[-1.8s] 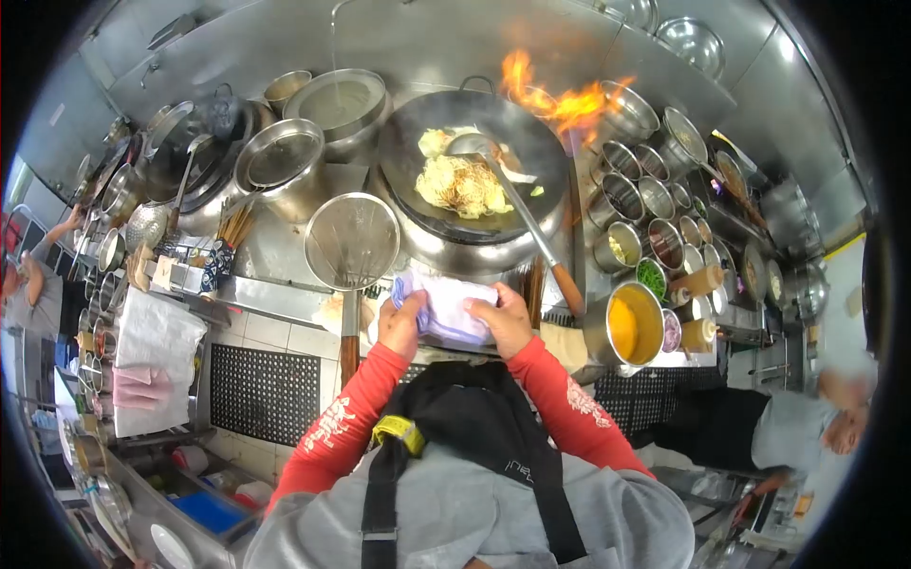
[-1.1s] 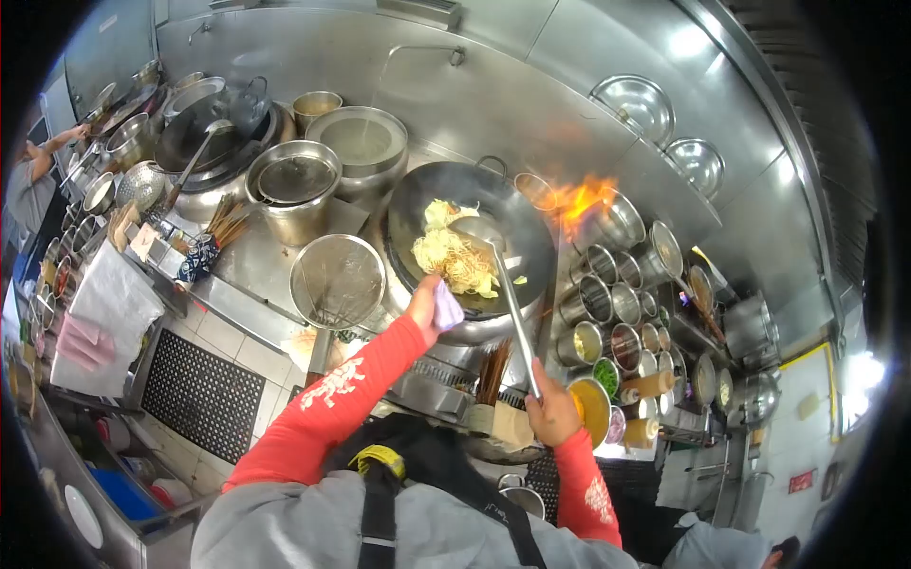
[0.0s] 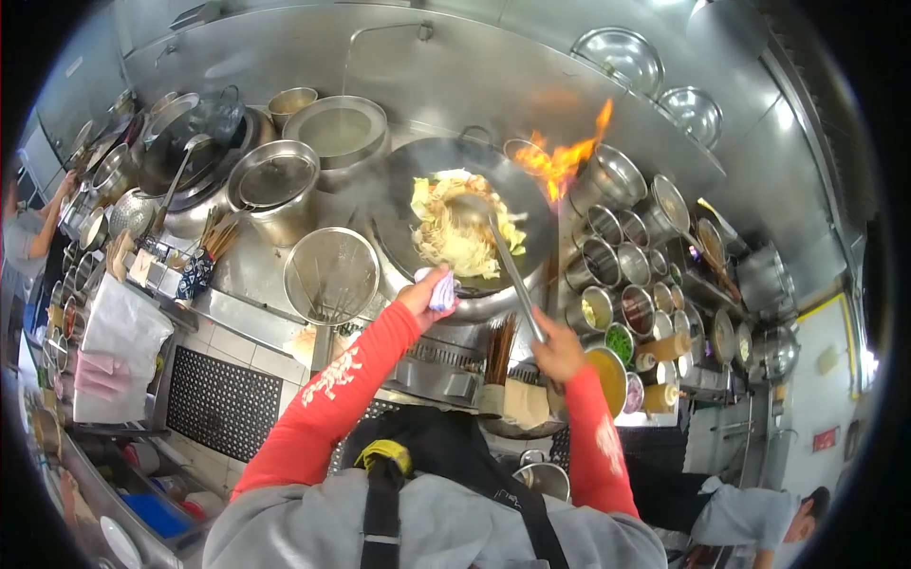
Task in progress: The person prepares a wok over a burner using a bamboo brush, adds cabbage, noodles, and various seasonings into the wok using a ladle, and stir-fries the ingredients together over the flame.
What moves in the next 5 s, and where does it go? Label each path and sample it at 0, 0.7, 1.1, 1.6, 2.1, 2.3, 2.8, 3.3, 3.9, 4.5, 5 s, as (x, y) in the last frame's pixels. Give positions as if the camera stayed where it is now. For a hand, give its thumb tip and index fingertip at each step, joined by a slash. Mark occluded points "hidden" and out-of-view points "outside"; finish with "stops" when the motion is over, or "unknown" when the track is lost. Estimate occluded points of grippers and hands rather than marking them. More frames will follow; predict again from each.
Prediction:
black wok: (461, 216) (487, 230) (491, 235) (476, 227) (456, 219) (452, 220) (461, 219) (477, 224) (488, 226) (475, 219) (474, 219)
long steel ladle with wooden grip: (508, 266) (538, 265) (531, 249) (529, 239) (542, 279) (520, 301) (476, 244) (508, 255) (500, 289) (506, 281) (476, 250)
right hand: (525, 347)/(525, 312) (542, 339)/(547, 307) (520, 297)/(527, 271) (530, 296)/(535, 266) (545, 341)/(554, 311) (511, 359)/(528, 330) (488, 298)/(493, 267) (514, 323)/(519, 293) (513, 359)/(517, 324) (525, 355)/(529, 321) (501, 313)/(503, 280)

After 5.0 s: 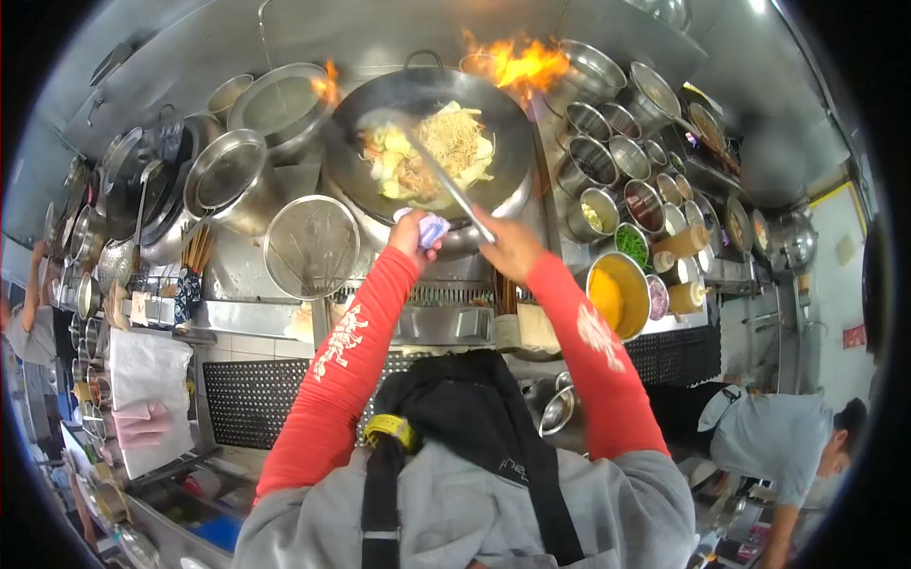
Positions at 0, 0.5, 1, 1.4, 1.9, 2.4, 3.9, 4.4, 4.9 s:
black wok: (428, 145) (425, 157) (427, 172) (424, 148) stops
long steel ladle with wooden grip: (443, 178) (539, 228) (499, 212) (506, 181) (424, 171) (494, 205) (472, 212) (453, 201) (476, 151)
lavender cloth: (430, 229) (431, 242) (432, 299) (423, 231) stops
noodles with cabbage: (428, 152) (416, 177) (420, 138) (416, 162) (414, 159) (413, 160) (447, 151) (439, 155) (427, 164)
left hand: (424, 211)/(438, 220) (423, 217)/(442, 227) (428, 272)/(437, 274) (418, 208)/(429, 214) stops
right hand: (489, 239)/(482, 202) (628, 342)/(619, 294) (562, 298)/(550, 259) (530, 261)/(534, 227) (490, 247)/(479, 207) (498, 272)/(516, 234) (511, 285)/(506, 246) (505, 277)/(495, 237) (492, 203)/(498, 178)

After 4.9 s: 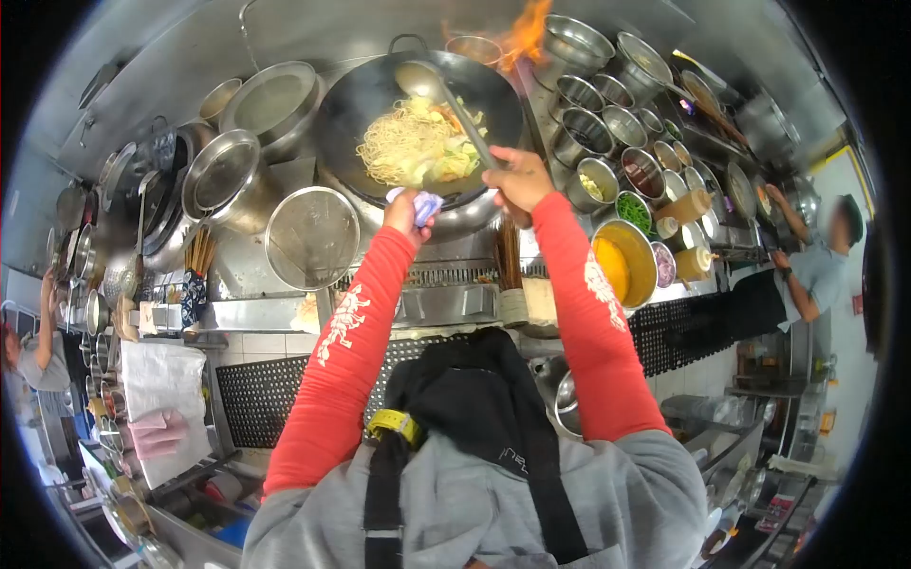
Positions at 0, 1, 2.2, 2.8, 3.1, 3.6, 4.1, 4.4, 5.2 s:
long steel ladle with wooden grip: (465, 125) (532, 223) (505, 148) (494, 198) (504, 194) (501, 198) (564, 271) (557, 283) (556, 285)
lavender cloth: (424, 208) (431, 215) (423, 258) (444, 297) (443, 301) (427, 297) (427, 297) (427, 297) (439, 295)
left hand: (415, 188)/(430, 196) (418, 196)/(440, 206) (423, 238)/(433, 246) (440, 296)/(420, 279) (444, 299)/(428, 270) (446, 210)/(447, 187) (456, 206)/(442, 208) (450, 208)/(431, 216) (451, 318)/(453, 290)
right hand: (486, 175)/(491, 150) (640, 313)/(622, 270) (514, 227)/(524, 196) (510, 283)/(520, 247) (524, 265)/(532, 231) (527, 284)/(534, 251) (547, 377)/(552, 371) (551, 363)/(560, 355) (499, 314)/(501, 309)

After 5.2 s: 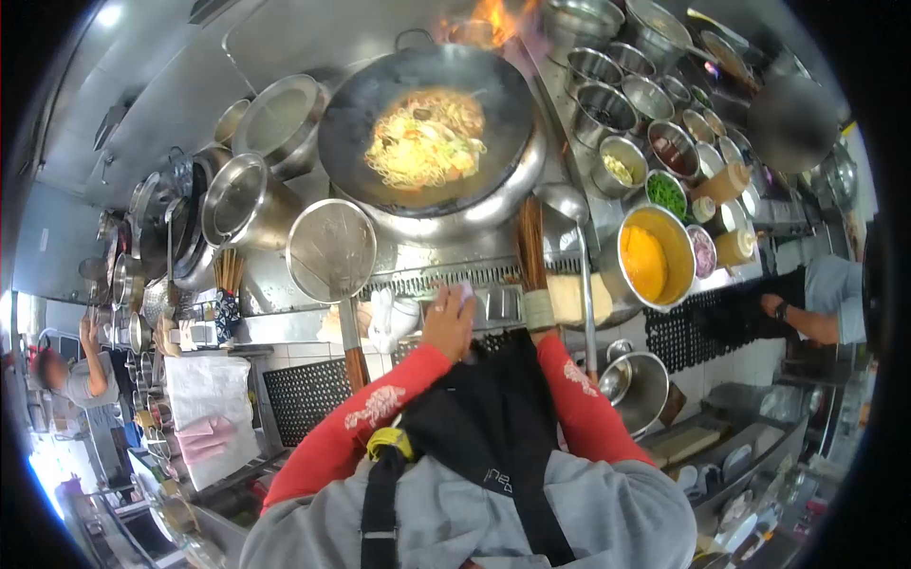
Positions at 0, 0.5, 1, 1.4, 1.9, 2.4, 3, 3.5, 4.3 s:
black wok: (426, 129) (426, 129) (427, 122) (434, 124) (442, 116) (436, 122) (421, 137) (408, 145) (411, 150)
noodles with cabbage: (426, 141) (426, 141) (428, 136) (433, 140) (442, 134) (439, 140) (425, 147) (408, 149) (410, 154)
left hand: (471, 325)/(471, 295) (449, 236)/(444, 210) (451, 210)/(445, 207) (451, 209)/(447, 204) (452, 206)/(450, 203) (451, 212)/(447, 205) (446, 211)/(438, 212) (446, 226)/(433, 229) (450, 223)/(436, 226)
right hand: (531, 312)/(534, 306) (530, 318)/(534, 318) (530, 331)/(535, 331) (530, 334)/(534, 334) (529, 338)/(534, 337) (520, 331)/(525, 326) (534, 355)/(539, 344) (580, 355)/(596, 337) (578, 364)/(594, 346)

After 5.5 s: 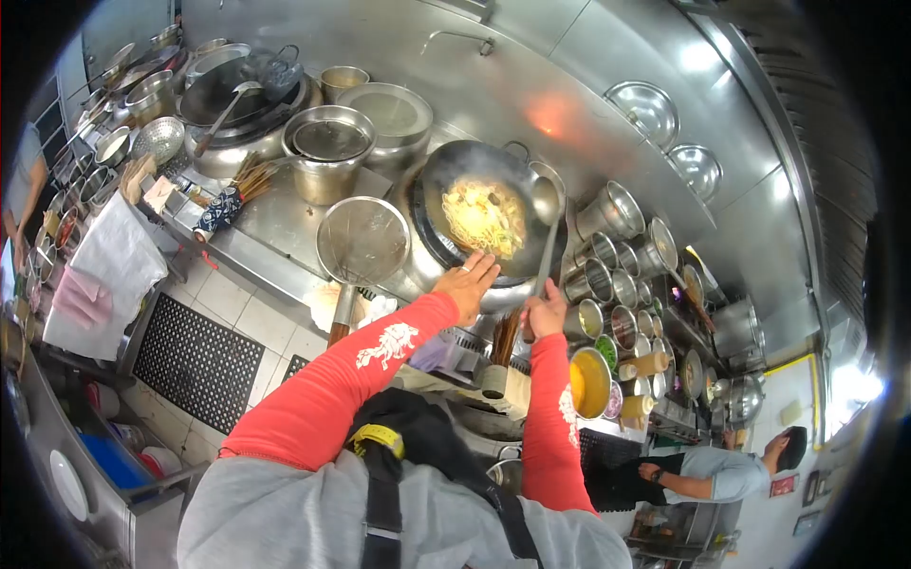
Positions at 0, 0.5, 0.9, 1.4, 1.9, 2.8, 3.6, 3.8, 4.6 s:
black wok: (487, 215) (495, 211) (494, 210) (497, 224) (491, 241) (503, 217) stops
long steel ladle with wooden grip: (547, 256) (512, 232) (545, 280) (540, 313) (540, 280) (518, 300) (536, 272) (535, 285) (520, 379)
noodles with cabbage: (484, 218) (488, 213) (497, 220) (519, 229) (528, 212) (528, 234) (515, 224) (507, 221) (515, 226)
left hand: (472, 306)/(495, 265) (471, 302)/(497, 265) (477, 294)/(497, 266) (514, 281)/(500, 275) (486, 324)/(470, 325) (466, 328)/(475, 317) (461, 330)/(466, 324) (471, 310)/(477, 302) (479, 286)/(497, 260)
right hand: (529, 298)/(546, 279) (518, 284)/(529, 256) (571, 367)/(574, 334) (585, 394)/(584, 357) (564, 349)/(567, 317) (541, 371)/(542, 345) (549, 352)/(553, 321) (535, 369)/(550, 344) (503, 432)/(517, 425)

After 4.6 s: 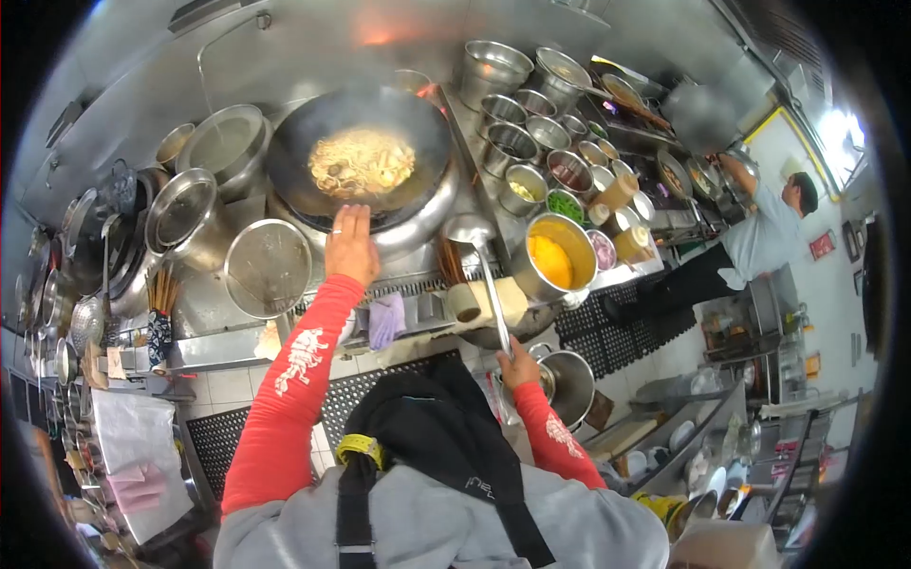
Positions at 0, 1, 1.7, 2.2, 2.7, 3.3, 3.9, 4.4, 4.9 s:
noodles with cabbage: (360, 162) (337, 173) (369, 165) (366, 163) (353, 162) (350, 163) (390, 155) stops
right hand: (502, 352)/(513, 336) (479, 388)/(483, 388) (469, 381)/(478, 385) (465, 377)/(475, 380) (466, 377)/(476, 380) (467, 362)/(471, 365) (468, 320)/(465, 321) (461, 324)/(458, 321) (458, 324)/(458, 324)

